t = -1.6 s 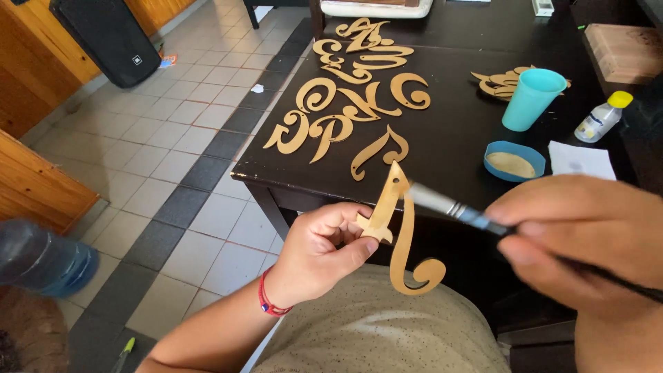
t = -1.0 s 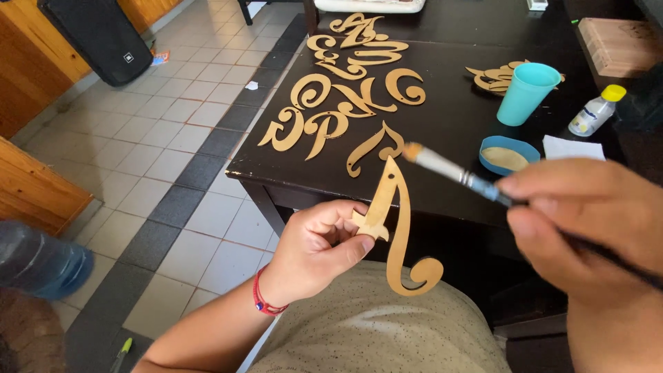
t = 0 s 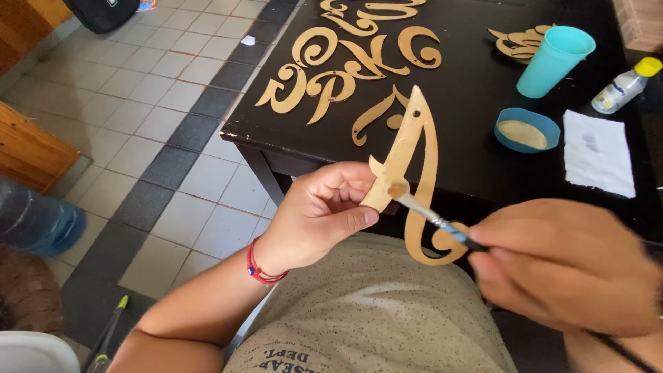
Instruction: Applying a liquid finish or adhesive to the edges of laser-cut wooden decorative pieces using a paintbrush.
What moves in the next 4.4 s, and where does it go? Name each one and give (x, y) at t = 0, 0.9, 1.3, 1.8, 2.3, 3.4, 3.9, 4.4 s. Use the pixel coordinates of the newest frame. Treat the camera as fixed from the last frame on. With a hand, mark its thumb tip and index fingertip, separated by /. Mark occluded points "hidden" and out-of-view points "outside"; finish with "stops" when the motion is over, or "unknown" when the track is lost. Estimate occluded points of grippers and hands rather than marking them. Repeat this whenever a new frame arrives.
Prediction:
wooden script letter A: (397, 166) (407, 168) (399, 155) (394, 155) (400, 160) (399, 173) (407, 178) (410, 182)
black and blue paintbrush: (487, 251) (491, 221) (497, 252) (464, 239) (462, 246) (453, 251) (460, 229) (458, 249)
left hand: (376, 214)/(387, 181) (373, 206)/(379, 191) (377, 205)/(383, 172) (378, 207)/(381, 170) (379, 211)/(383, 175) (377, 217)/(377, 160) (374, 219)/(376, 157) (380, 223)/(384, 159)
right hand: (470, 255)/(494, 259) (479, 219)/(508, 238) (480, 260)/(520, 273) (449, 236)/(478, 255) (446, 243)/(482, 267) (431, 258)/(451, 266) (444, 228)/(472, 238) (440, 255)/(447, 254)

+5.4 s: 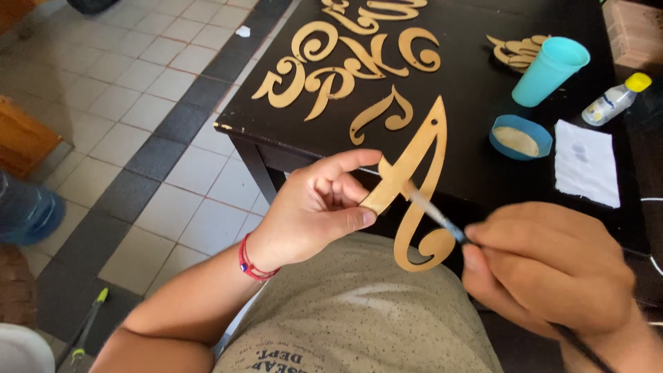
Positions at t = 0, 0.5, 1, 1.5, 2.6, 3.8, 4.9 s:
wooden script letter A: (403, 171) (403, 176) (401, 176) (403, 174) (394, 183) (363, 156) (389, 138)
black and blue paintbrush: (479, 251) (506, 219) (506, 227) (466, 257) (583, 206) (455, 212) (479, 161)
left hand: (375, 219)/(380, 156) (375, 222)/(383, 187) (373, 225)/(381, 192) (373, 224)/(381, 190) (370, 224)/(379, 199) (391, 186)/(397, 167) (397, 156)/(395, 98)
right hand: (463, 242)/(488, 260) (503, 220)/(499, 205) (494, 227)/(516, 246) (443, 281)/(447, 271) (580, 203)/(601, 241) (404, 210)/(422, 198) (439, 164)/(457, 158)

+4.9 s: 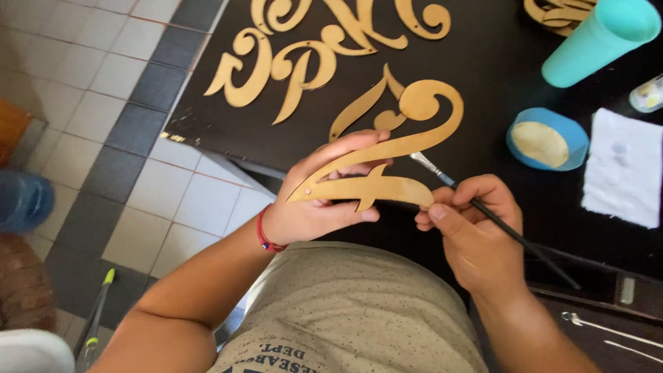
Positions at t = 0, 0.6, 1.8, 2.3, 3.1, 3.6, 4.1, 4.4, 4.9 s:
wooden script letter A: (368, 182) (498, 35) (463, 63) (474, 63) (473, 67) (476, 81) (472, 74) (469, 69) (472, 82)
black and blue paintbrush: (485, 210) outside outside (637, 150) outside outside (609, 138) (641, 161) outside
left hand: (375, 220)/(372, 141) (499, 70)/outside (470, 92)/(485, 28) (481, 84)/(490, 39) (479, 86)/(483, 43) (479, 102)/(501, 55) (464, 96)/(504, 42) (459, 87)/(501, 38) (463, 105)/(504, 53)
right hand: (434, 209)/(456, 201) outside/(652, 144) outside (610, 143)/(621, 144) (624, 143)/(623, 152) outside (605, 141)/(633, 136) (643, 168)/outside outside

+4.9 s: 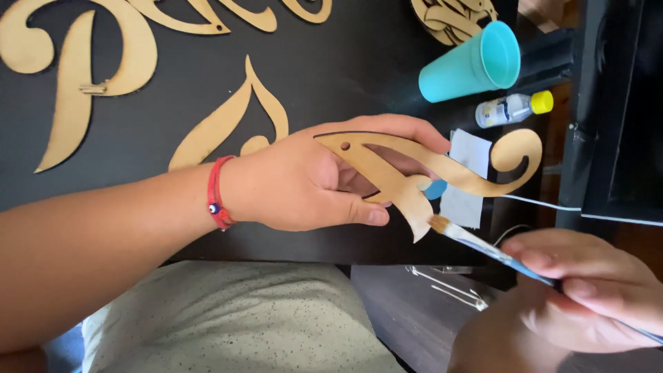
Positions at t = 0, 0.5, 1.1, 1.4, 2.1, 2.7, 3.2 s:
wooden script letter A: (399, 182) (396, 182) (398, 166) stops
black and blue paintbrush: (554, 284) (554, 288) (534, 267) (552, 279) (529, 280) (502, 263) (500, 260)
left hand: (388, 217)/(438, 150) (387, 212)/(436, 159) (388, 200)/(438, 122) (389, 197)/(438, 116) (386, 198)/(436, 130) (385, 198)/(439, 128) (390, 201)/(440, 124)
right hand: (561, 292)/(572, 288) (565, 296)/(569, 293) (520, 280)/(534, 268) (554, 292)/(565, 282) (541, 300)/(535, 281) (503, 282)/(510, 264) (501, 283)/(503, 263)

